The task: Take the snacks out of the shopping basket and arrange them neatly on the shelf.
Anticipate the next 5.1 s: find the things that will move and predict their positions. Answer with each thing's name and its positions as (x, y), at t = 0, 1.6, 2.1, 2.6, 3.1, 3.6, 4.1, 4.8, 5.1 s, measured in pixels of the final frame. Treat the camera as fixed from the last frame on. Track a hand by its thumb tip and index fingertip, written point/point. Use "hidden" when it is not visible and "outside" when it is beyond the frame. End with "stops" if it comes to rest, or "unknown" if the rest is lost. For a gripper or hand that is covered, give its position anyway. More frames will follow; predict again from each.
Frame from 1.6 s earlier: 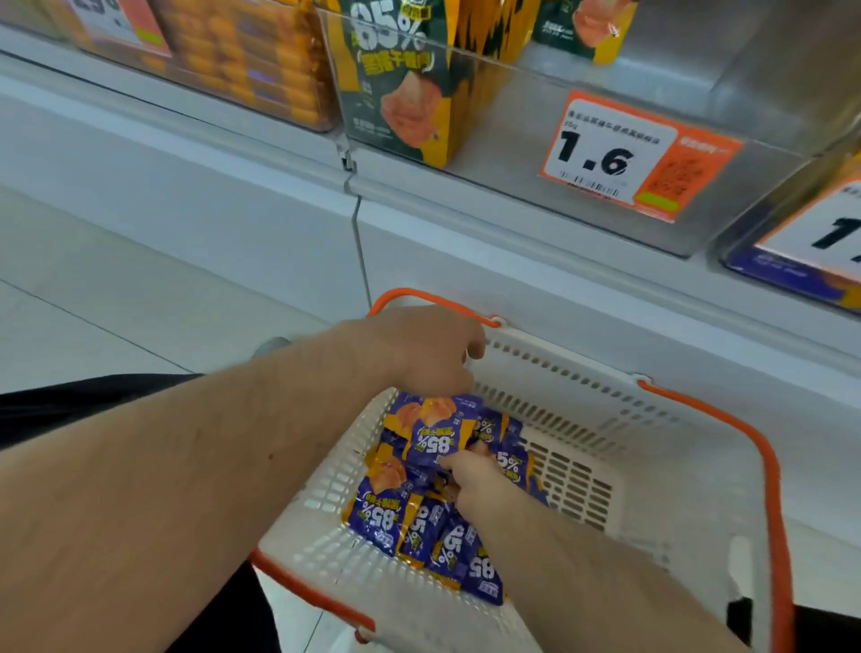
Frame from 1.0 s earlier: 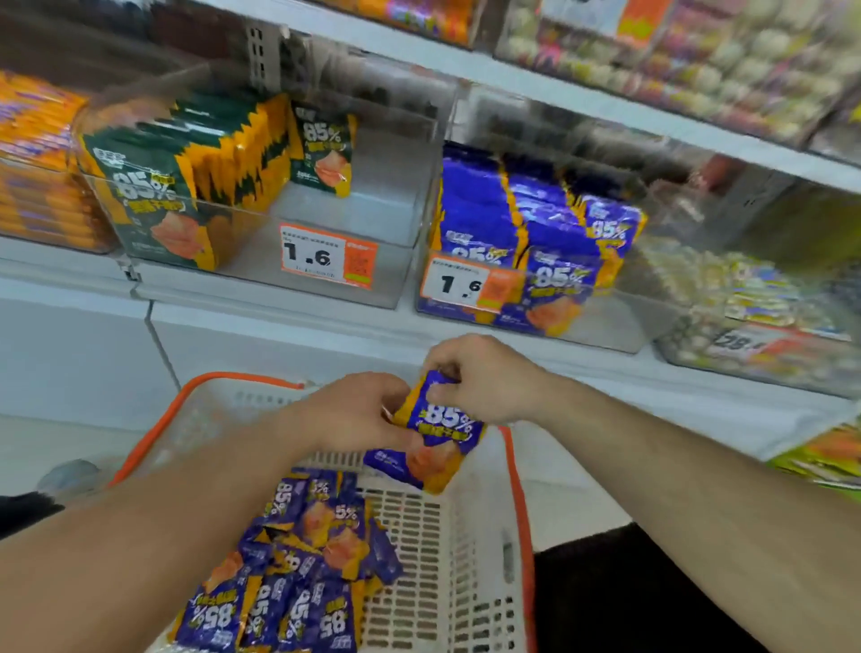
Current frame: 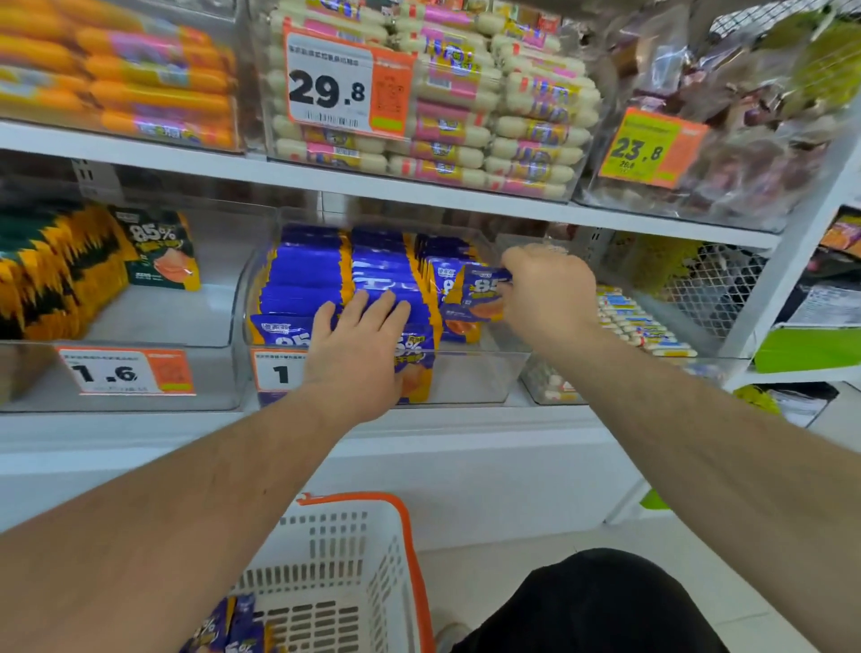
purple snack packet: (476, 299) hidden hidden hidden (449, 304) (449, 304) (449, 304) hidden hidden
purple snack packet: hidden outside outside (135, 651) outside (343, 445) (491, 278) (455, 305) (449, 313)
left hand: (425, 357)/(405, 289) (84, 531)/(115, 488) (55, 607)/(59, 592) (63, 627)/(73, 598) (155, 651)/(151, 628) (338, 465)/(342, 457) (427, 348)/(417, 281) (408, 363)/(405, 290) (413, 354)/(401, 287)
right hand: (505, 284)/(512, 269) (166, 485)/(164, 493) outside (198, 620)/(200, 620) (272, 593)/(259, 601) (372, 406)/(371, 382) (520, 275)/(530, 252) (477, 292)/(470, 278) (449, 260)/(444, 255)

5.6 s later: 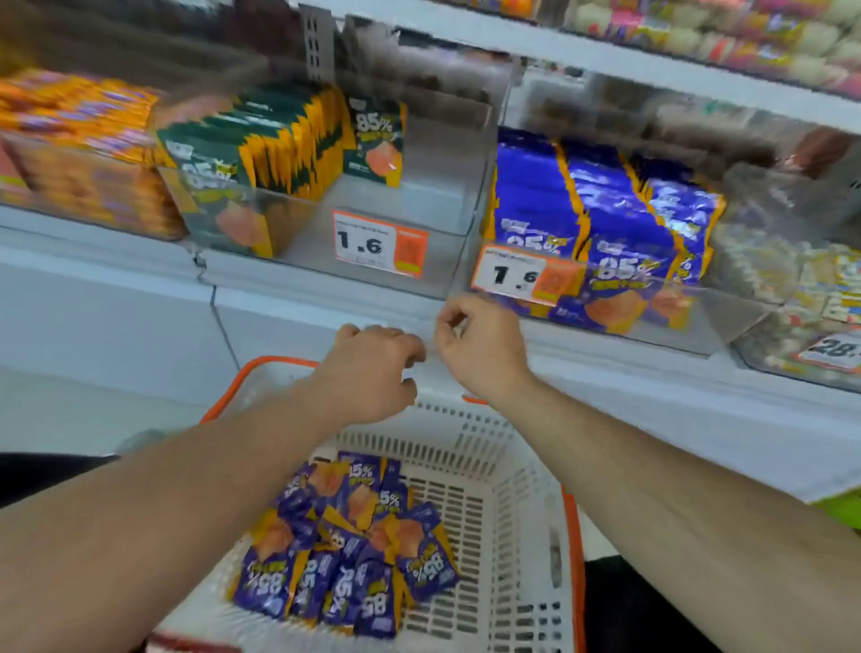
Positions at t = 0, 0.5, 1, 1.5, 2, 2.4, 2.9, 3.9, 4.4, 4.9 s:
purple snack packet: (424, 556) (420, 567) (422, 551) (463, 377) (599, 329) outside (711, 247) (681, 247) stops
left hand: (417, 374)/(427, 350) (349, 460)/(363, 451) (352, 472)/(358, 462) (437, 431)/(429, 426) (558, 334)/(571, 312) (682, 267)/(685, 208) (635, 288)/(646, 208) (398, 386)/(411, 363) (326, 442)/(335, 431) (322, 451)/(328, 441)
right hand: (445, 325)/(441, 329) (418, 547)/(405, 514) (433, 532)/(434, 528) (476, 392)/(467, 392) (630, 325)/(654, 257) (848, 186)/outside (713, 247)/(710, 237) (425, 348)/(417, 349) (375, 504)/(385, 502) (362, 484)/(366, 493)

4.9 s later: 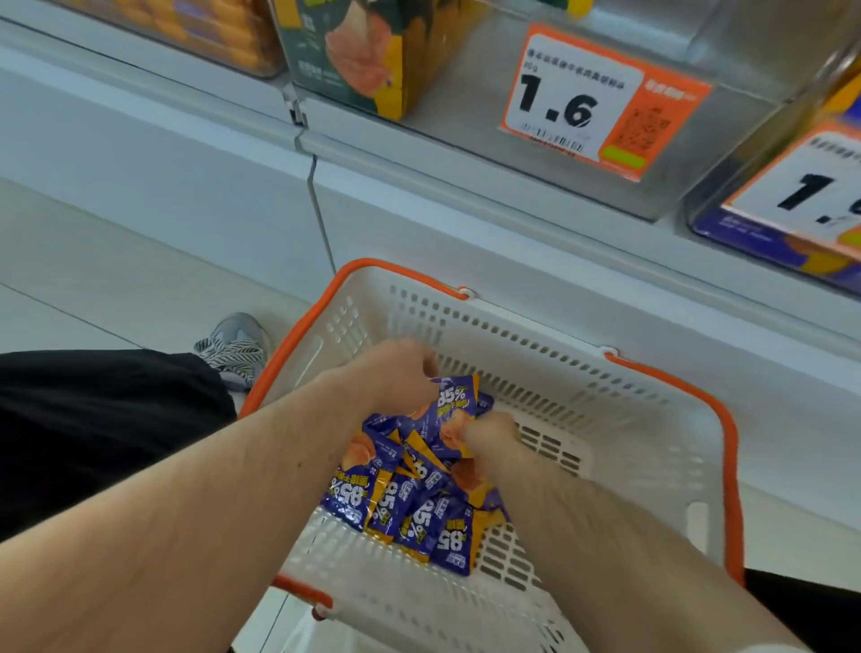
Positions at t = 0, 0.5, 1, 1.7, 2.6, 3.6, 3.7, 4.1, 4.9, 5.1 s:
purple snack packet: (448, 415) (600, 363) outside outside outside outside outside outside outside hidden
purple snack packet: hidden (505, 490) (505, 490) (505, 490) (505, 490) (490, 457) (507, 447) (732, 417) hidden outside
left hand: (430, 385)/(436, 372) (588, 393)/(578, 367) outside outside (510, 344)/(516, 305) (467, 393)/(471, 369) (490, 392)/(490, 362) (695, 425)/(705, 408) outside outside
right hand: (459, 416)/(464, 427) (630, 401)/(634, 401) outside outside (555, 332)/(555, 351) (496, 444)/(516, 438) (516, 431)/(532, 428) (735, 395)/(726, 367) outside outside

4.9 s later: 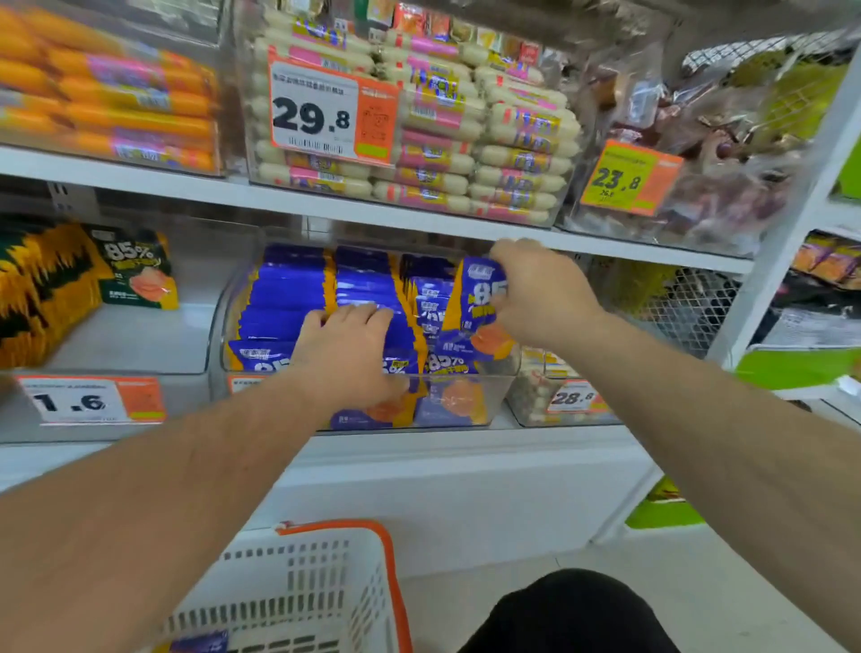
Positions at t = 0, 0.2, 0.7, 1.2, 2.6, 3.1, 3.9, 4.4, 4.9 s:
purple snack packet: (482, 307) (451, 334) (442, 337) (438, 340) (443, 329) (444, 329) (429, 339) stops
left hand: (411, 375)/(391, 303) (406, 372)/(390, 301) (403, 362)/(391, 298) (404, 363)/(391, 297) (404, 363)/(390, 299) (404, 361)/(391, 298) (401, 367)/(387, 299) (93, 578)/(119, 538) outside
right hand: (498, 296)/(496, 266) (468, 324)/(454, 301) (437, 379)/(436, 317) (437, 386)/(442, 330) (434, 343)/(432, 285) (443, 334)/(451, 286) (405, 292)/(408, 285) (164, 527)/(158, 540) outside

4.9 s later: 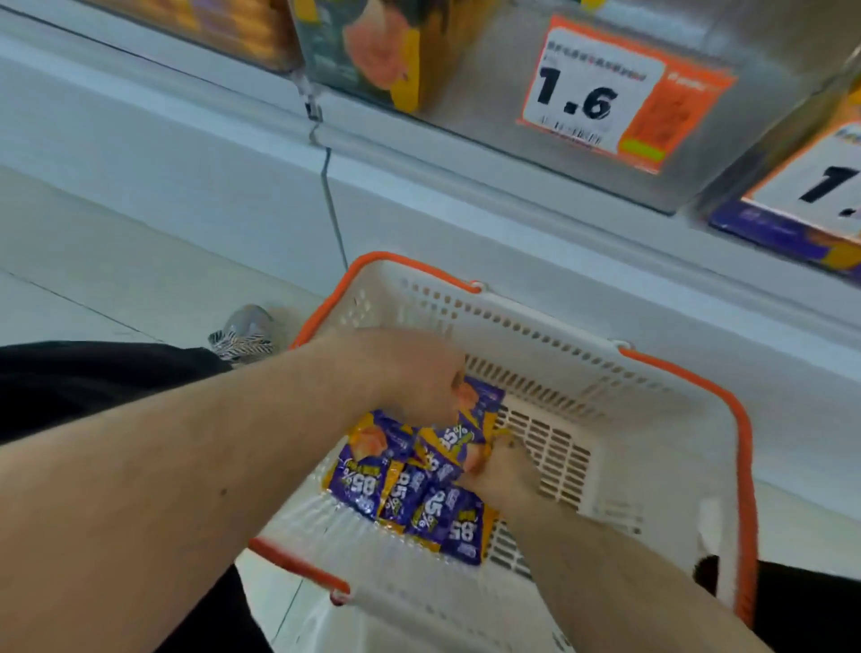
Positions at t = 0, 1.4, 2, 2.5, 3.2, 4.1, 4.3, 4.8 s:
purple snack packet: (479, 459) outside outside outside outside stops
purple snack packet: hidden hidden hidden hidden hidden (438, 452) (460, 440) (674, 344)
left hand: (459, 403)/(440, 394) outside outside outside (755, 292)/(799, 198) (421, 391)/(412, 376) (438, 391)/(427, 373) (651, 349)/(621, 340)
right hand: (451, 471)/(483, 465) outside outside outside outside (441, 464)/(451, 450) (493, 442)/(488, 439) (746, 390)/(741, 368)

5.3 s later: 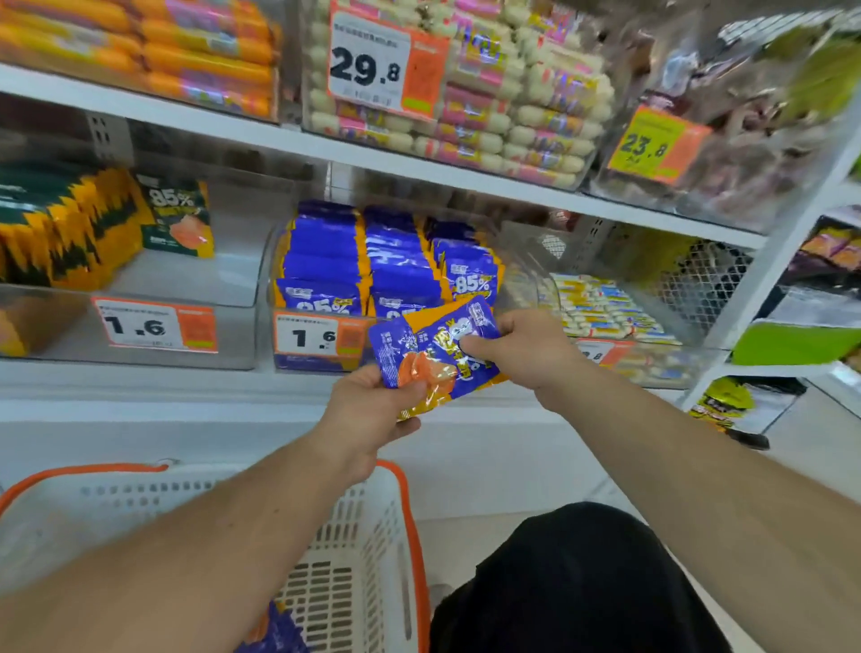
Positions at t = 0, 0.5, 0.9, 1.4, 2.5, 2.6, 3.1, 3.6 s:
purple snack packet: (433, 354) (504, 261) (474, 296) hidden hidden hidden (471, 296) (471, 296)
purple snack packet: hidden hidden hidden hidden (216, 641) (221, 639) (261, 449) (337, 404)
left hand: (428, 385)/(426, 369) (437, 330)/(428, 264) (431, 329)/(429, 266) (396, 318)/(410, 269) (143, 561)/(158, 540) (147, 561)/(160, 538) (213, 508)/(203, 501) (321, 412)/(320, 404)
right hand: (459, 340)/(466, 342) (519, 246)/(528, 232) (486, 283)/(484, 277) (447, 249)/(445, 247) outside outside/(241, 652) (302, 462)/(282, 443) (402, 385)/(402, 345)

